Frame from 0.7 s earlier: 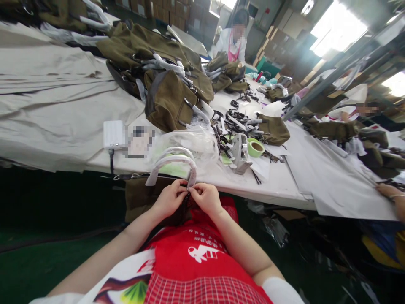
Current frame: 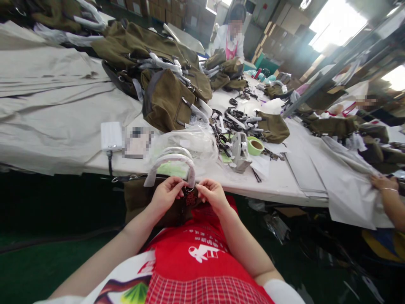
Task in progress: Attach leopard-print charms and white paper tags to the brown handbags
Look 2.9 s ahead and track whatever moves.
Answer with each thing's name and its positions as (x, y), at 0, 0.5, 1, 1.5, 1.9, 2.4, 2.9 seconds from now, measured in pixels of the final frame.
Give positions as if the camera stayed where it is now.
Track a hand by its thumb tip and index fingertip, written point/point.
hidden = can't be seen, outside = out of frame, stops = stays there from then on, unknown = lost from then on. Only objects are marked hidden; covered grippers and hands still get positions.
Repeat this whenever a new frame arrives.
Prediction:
brown handbag with white-wrapped handles: (155, 198) (164, 202) (167, 204) (167, 207) (166, 208) (166, 207) (161, 202)
leopard-print charm with cord: (190, 197) (192, 200) (190, 204) stops
left hand: (186, 183)/(185, 185) (191, 182)/(193, 183) (196, 182)/(195, 186) (199, 190)/(197, 193) (199, 191)/(195, 194) (198, 188)/(193, 191) (198, 185)/(192, 190)
right hand: (196, 186)/(197, 188) (208, 179)/(204, 183) (202, 179)/(198, 187) (200, 185)/(199, 195) (200, 186)/(200, 196) (197, 186)/(198, 196) (194, 182)/(194, 195)

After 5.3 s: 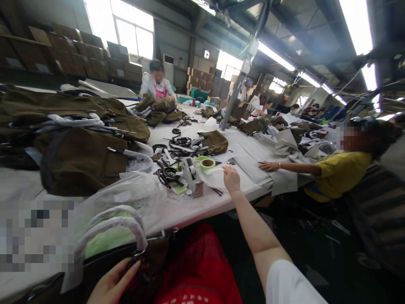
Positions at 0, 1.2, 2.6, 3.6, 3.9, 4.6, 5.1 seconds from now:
brown handbag with white-wrapped handles: (98, 269) outside outside outside outside outside outside
leopard-print charm with cord: (144, 270) hidden (120, 272) (128, 263) (127, 268) (127, 272) (127, 277)
white paper sheet: (215, 177) (148, 251) outside outside outside outside outside
left hand: (140, 266)/(144, 264) (128, 267)/(132, 264) (112, 267)/(113, 264) (118, 254)/(113, 262) (117, 260)/(124, 263) (127, 255)/(131, 259) (130, 258)/(124, 268)
right hand: (226, 172)/(222, 168) (172, 228)/(176, 222) (132, 255)/(135, 263) (128, 271)/(135, 253) (127, 272)/(136, 258) (138, 268)/(145, 270) (133, 291)/(143, 297)

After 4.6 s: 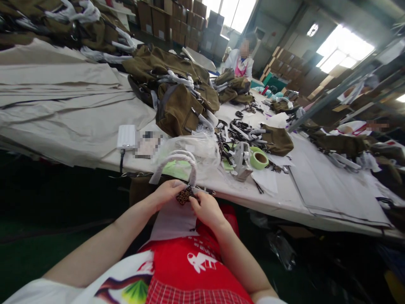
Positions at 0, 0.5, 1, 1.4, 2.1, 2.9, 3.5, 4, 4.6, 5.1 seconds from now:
leopard-print charm with cord: (184, 196) (183, 199) (182, 200) (181, 215) (175, 222) (169, 222) (171, 220) (167, 221) (167, 223) (168, 219)
white paper sheet: (175, 220) (176, 221) (178, 218) (171, 221) (169, 218) (165, 221) (167, 219) (165, 220) (164, 222) (170, 215)
left hand: (189, 186)/(187, 191) (190, 189)/(183, 193) (190, 192)/(178, 191) (187, 198)/(180, 193) (184, 195)/(183, 186) (185, 190)/(182, 191) (188, 187)/(188, 185) (189, 194)/(193, 187) (190, 193)/(186, 196) (187, 192)/(185, 195)
right hand: (190, 199)/(192, 203) (184, 210)/(186, 217) (202, 199)/(207, 207) (183, 196)/(186, 204) (187, 188)/(190, 201) (184, 191)/(184, 195) (186, 193)/(186, 197) (190, 190)/(191, 200) (188, 190)/(188, 199) (252, 165)/(249, 168)

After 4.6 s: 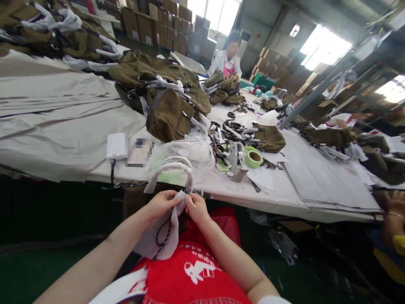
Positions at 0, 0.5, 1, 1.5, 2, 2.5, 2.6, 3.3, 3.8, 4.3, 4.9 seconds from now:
brown handbag with white-wrapped handles: (147, 198) (153, 200) (151, 199) (148, 201) (146, 201) (143, 199) (142, 199) (157, 202) stops
white paper sheet: (161, 231) (167, 224) (165, 225) (166, 228) (166, 229) (156, 232) (155, 233) (160, 223) (171, 213) (173, 210) (165, 221)
left hand: (186, 199)/(183, 202) (183, 198)/(181, 200) (186, 197)/(182, 200) (184, 198)/(183, 199) (179, 203)/(183, 201) (177, 201)/(179, 201) (175, 200)/(175, 202) (161, 216)/(167, 210) (164, 220)/(169, 209) (162, 231)/(170, 221) (161, 209)/(163, 219)
right hand: (184, 196)/(185, 205) (247, 164)/(245, 168) (246, 173)/(243, 178) (194, 196)/(195, 200) (180, 197)/(188, 207) (182, 208)/(179, 205) (178, 209)/(176, 206) (168, 209)/(169, 208) (172, 204)/(173, 211) (166, 212)/(170, 214) (170, 206)/(173, 205)

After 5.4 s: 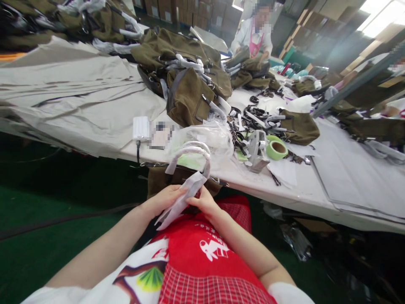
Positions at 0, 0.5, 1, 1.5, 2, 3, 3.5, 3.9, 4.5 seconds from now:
white paper sheet: (182, 200) (183, 200) (186, 202) (190, 192) (192, 194) (190, 198) (189, 196) (180, 203) (166, 195)
left hand: (191, 188)/(192, 195) (195, 190)/(192, 196) (197, 195)/(193, 202) (193, 192)/(191, 199) (197, 193)/(193, 198) (196, 198)/(196, 201) (194, 198)/(195, 202) (189, 195)/(190, 196) (154, 200)/(162, 200)
right hand: (185, 199)/(189, 186) (187, 199)/(186, 192) (196, 185)/(195, 184) (268, 153)/(268, 158) (266, 164)/(264, 167) (195, 193)/(198, 199) (192, 191)/(204, 203) (189, 205)/(186, 201) (170, 194)/(169, 204)

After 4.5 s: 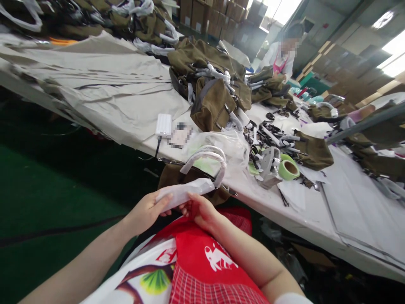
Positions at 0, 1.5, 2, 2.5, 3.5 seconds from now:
white paper sheet: (182, 193) hidden hidden (209, 207) (210, 205)
right hand: (186, 193)/(183, 203) (221, 202)/(220, 208) (280, 172)/(277, 174) (279, 183)/(277, 189) (207, 210)/(204, 214)

